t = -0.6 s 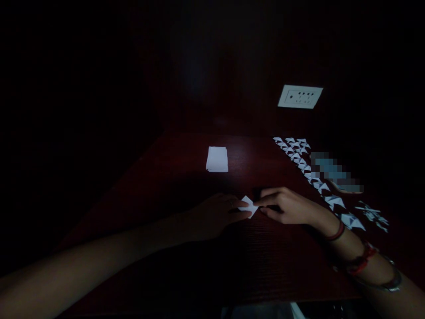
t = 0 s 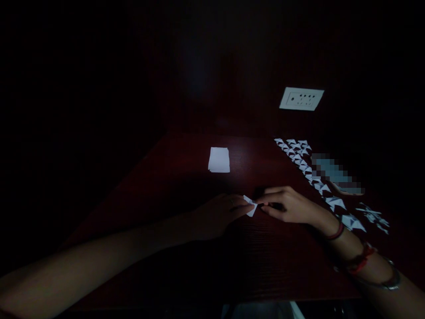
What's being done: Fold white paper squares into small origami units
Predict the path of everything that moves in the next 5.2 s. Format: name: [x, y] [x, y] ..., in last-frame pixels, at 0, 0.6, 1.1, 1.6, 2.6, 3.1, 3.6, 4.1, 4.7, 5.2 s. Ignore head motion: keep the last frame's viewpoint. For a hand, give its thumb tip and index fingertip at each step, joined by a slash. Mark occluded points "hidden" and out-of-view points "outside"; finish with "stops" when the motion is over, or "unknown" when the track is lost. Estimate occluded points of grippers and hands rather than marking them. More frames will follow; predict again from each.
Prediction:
right hand: [266, 208]/[254, 204] [263, 216]/[253, 207] [261, 216]/[253, 211] [260, 214]/[253, 211] [259, 215]/[257, 214] [259, 206]/[260, 208] [259, 203]/[259, 205] [258, 201]/[258, 203] [264, 210]/[253, 211] [265, 210]/[255, 209]

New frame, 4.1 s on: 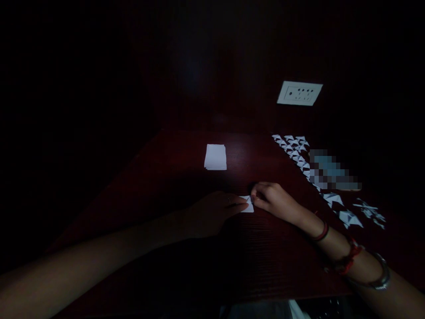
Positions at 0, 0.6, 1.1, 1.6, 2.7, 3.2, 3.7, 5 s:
right hand: [254, 199]/[255, 201] [260, 208]/[249, 209] [261, 208]/[252, 207] [261, 208]/[252, 207] [263, 207]/[254, 207] [261, 206]/[252, 205] [260, 205]/[252, 203] [262, 208]/[248, 205]

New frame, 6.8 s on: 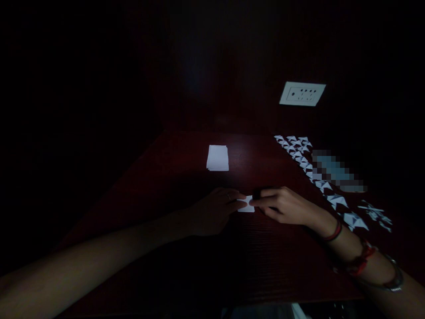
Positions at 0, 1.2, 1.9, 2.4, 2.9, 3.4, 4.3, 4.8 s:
right hand: [264, 209]/[248, 206] [256, 210]/[251, 205] [257, 204]/[256, 205] [258, 204]/[256, 206] [257, 202]/[254, 204] [255, 207]/[253, 212] [259, 208]/[247, 208] [256, 211]/[247, 207]

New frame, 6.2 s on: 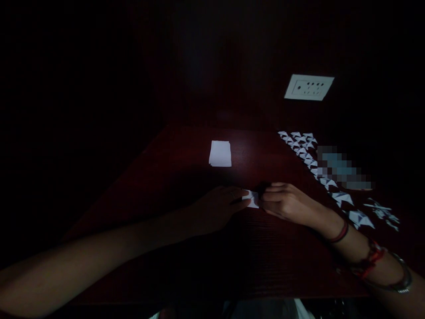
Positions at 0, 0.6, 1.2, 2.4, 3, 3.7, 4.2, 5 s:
right hand: [262, 207]/[266, 210] [268, 208]/[259, 212] [266, 206]/[261, 208] [269, 212]/[264, 214] [267, 210]/[256, 209] [267, 208]/[252, 202] [271, 213]/[258, 213] [271, 198]/[262, 197]

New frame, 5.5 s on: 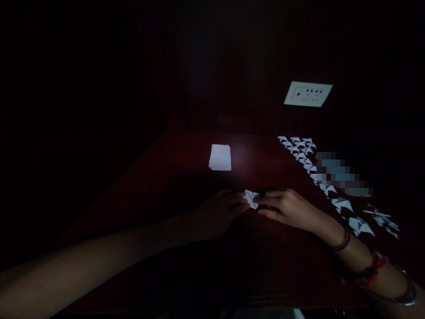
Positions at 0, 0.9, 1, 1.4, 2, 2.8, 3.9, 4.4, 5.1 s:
right hand: [262, 212]/[253, 204] [260, 203]/[257, 205] [260, 201]/[256, 205] [258, 199]/[255, 202] [257, 198]/[255, 201] [257, 197]/[255, 199] [263, 208]/[251, 205] [263, 208]/[250, 205] [268, 203]/[255, 199]

